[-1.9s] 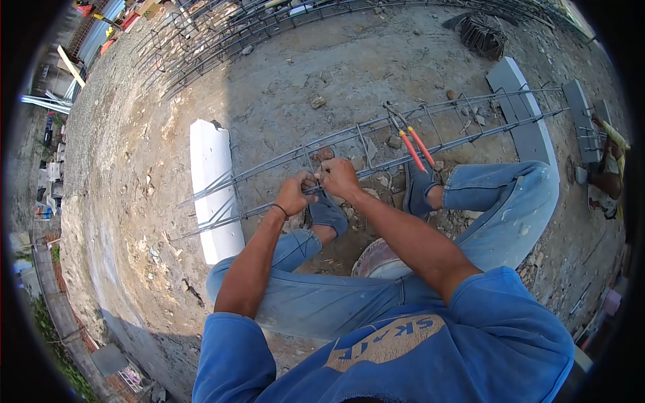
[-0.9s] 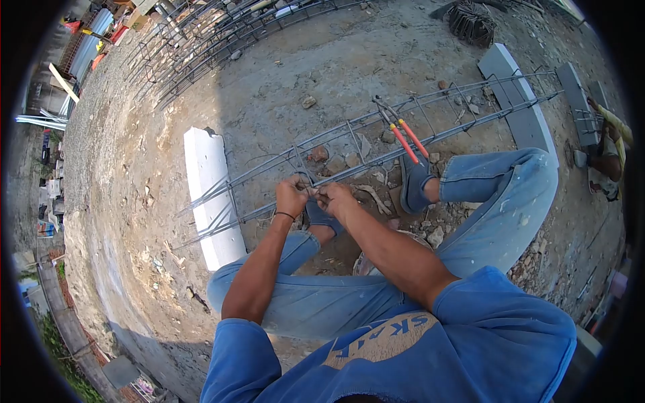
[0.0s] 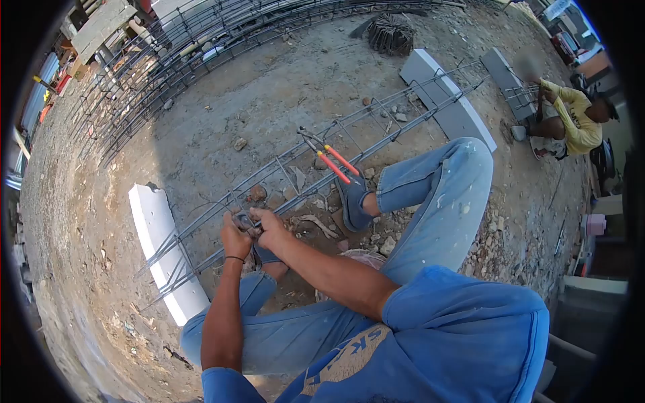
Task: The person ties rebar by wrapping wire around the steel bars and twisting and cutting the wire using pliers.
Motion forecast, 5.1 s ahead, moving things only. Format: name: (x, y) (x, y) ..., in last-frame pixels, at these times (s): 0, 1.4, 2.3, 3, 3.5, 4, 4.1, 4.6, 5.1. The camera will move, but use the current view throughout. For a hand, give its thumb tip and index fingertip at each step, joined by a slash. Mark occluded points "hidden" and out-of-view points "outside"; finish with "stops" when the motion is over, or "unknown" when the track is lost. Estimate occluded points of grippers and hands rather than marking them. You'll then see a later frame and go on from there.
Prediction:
left hand: (256, 229)/(238, 212) (252, 224)/(250, 226) stops
right hand: (253, 206)/(251, 211) (250, 221)/(254, 220) (262, 225)/(262, 222) (259, 232)/(259, 230) (260, 227)/(256, 231) (261, 243)/(262, 241) (260, 233)/(258, 224) (258, 234)/(258, 228) (256, 228)/(257, 232)

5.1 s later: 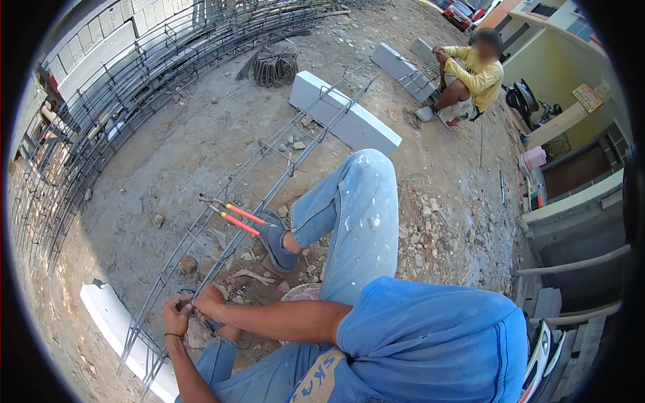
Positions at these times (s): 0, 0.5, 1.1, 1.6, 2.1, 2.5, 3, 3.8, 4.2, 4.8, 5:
pliers with red and yellow handles: (230, 213) (230, 213) (219, 217) (237, 312) (230, 310) (226, 311) (227, 313) (232, 302) (231, 311) stops
thin tie wire: (192, 303) hidden hidden (206, 309) (201, 310) (201, 310) hidden hidden hidden hidden hidden
left hand: (190, 309)/(191, 299) (181, 319)/(188, 317) (194, 310)/(200, 306) (192, 311)/(195, 306) (195, 314)/(196, 308) (193, 314)/(197, 309) (193, 308)/(205, 309) (209, 292)/(218, 292) (213, 297)/(219, 297) stops
right hand: (195, 301)/(197, 305) (255, 192)/(260, 183) (228, 232)/(225, 218) (244, 325)/(248, 320) (240, 321)/(236, 314) (236, 322)/(234, 314) (228, 322)/(237, 323) (241, 313)/(236, 301) (245, 323)/(242, 313) (248, 317)/(239, 306) (242, 319)/(242, 312)

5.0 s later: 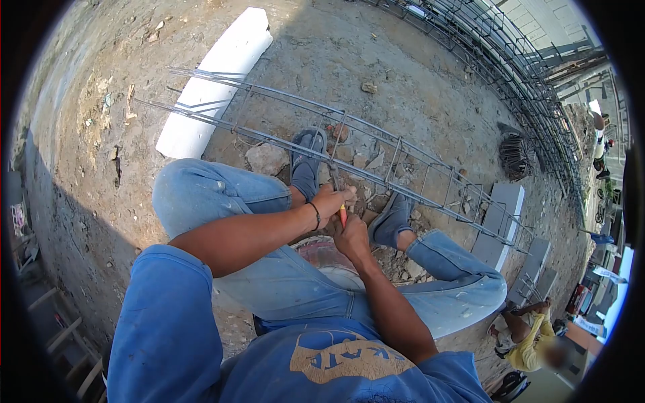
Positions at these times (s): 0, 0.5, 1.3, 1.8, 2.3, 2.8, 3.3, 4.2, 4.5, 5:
pliers with red and yellow handles: (343, 210) (344, 210) (350, 209) (344, 210) (344, 210) (337, 217) (339, 210) (337, 209) (338, 208) (365, 203)
left hand: (353, 188)/(351, 195) (350, 177)/(348, 188) (354, 171)/(353, 184) (351, 172)/(351, 185) (351, 176)/(351, 189) (344, 176)/(342, 193) (353, 179)/(348, 186) (348, 181)/(345, 185) (351, 180)/(348, 186) (383, 172)/(383, 181)
right hand: (337, 223)/(341, 219) (339, 225)/(340, 234) (341, 232)/(345, 228) (348, 219)/(337, 230) (354, 219)/(338, 233) (332, 236)/(343, 225) (328, 226)/(328, 234) (325, 224)/(324, 226) (327, 227)/(332, 231) (367, 214)/(357, 219)

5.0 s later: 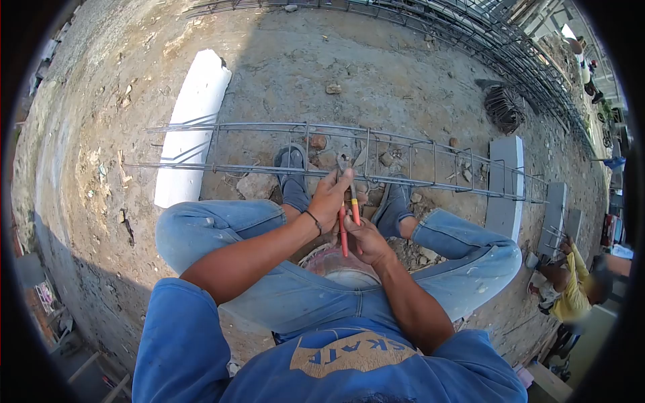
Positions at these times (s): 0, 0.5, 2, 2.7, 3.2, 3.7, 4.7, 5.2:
pliers with red and yellow handles: (349, 205) (349, 207) (413, 155) stops
thin tie wire: hidden hidden hidden (417, 179) (413, 184) (448, 172) (413, 174) (329, 166)
left hand: (350, 172)/(355, 180) (339, 171)/(363, 177) (415, 143)/(410, 162) (435, 130)/(432, 143) (423, 89)/(423, 104) (461, 161)/(461, 162) (396, 147)/(391, 141) (318, 141)/(317, 152)
right hand: (346, 216)/(339, 223) (372, 251)/(349, 238) (422, 172)/(423, 171) (417, 202)/(412, 188) (414, 226)/(408, 223) (441, 197)/(428, 209) (455, 205)/(445, 183) (348, 172)/(342, 165)

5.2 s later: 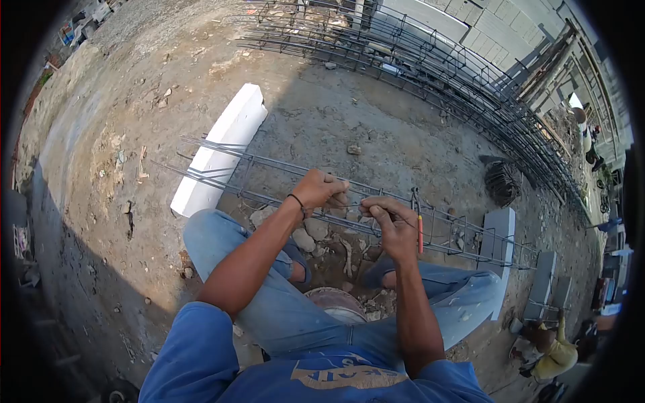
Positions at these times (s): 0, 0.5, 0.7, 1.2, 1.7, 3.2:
thin tie wire: (355, 205) (335, 218) (337, 206) (357, 159) (376, 181) (380, 199)
left hand: (348, 185)/(344, 194) (326, 202)/(323, 206) (325, 192)/(324, 194) (310, 185)/(314, 184) (322, 176)/(325, 175) (327, 179)/(326, 174)
right hand: (372, 209)/(368, 203) (339, 219)/(332, 214) (342, 206)/(338, 203) (327, 167)/(325, 170) (332, 175)/(332, 176) (323, 165)/(329, 169)

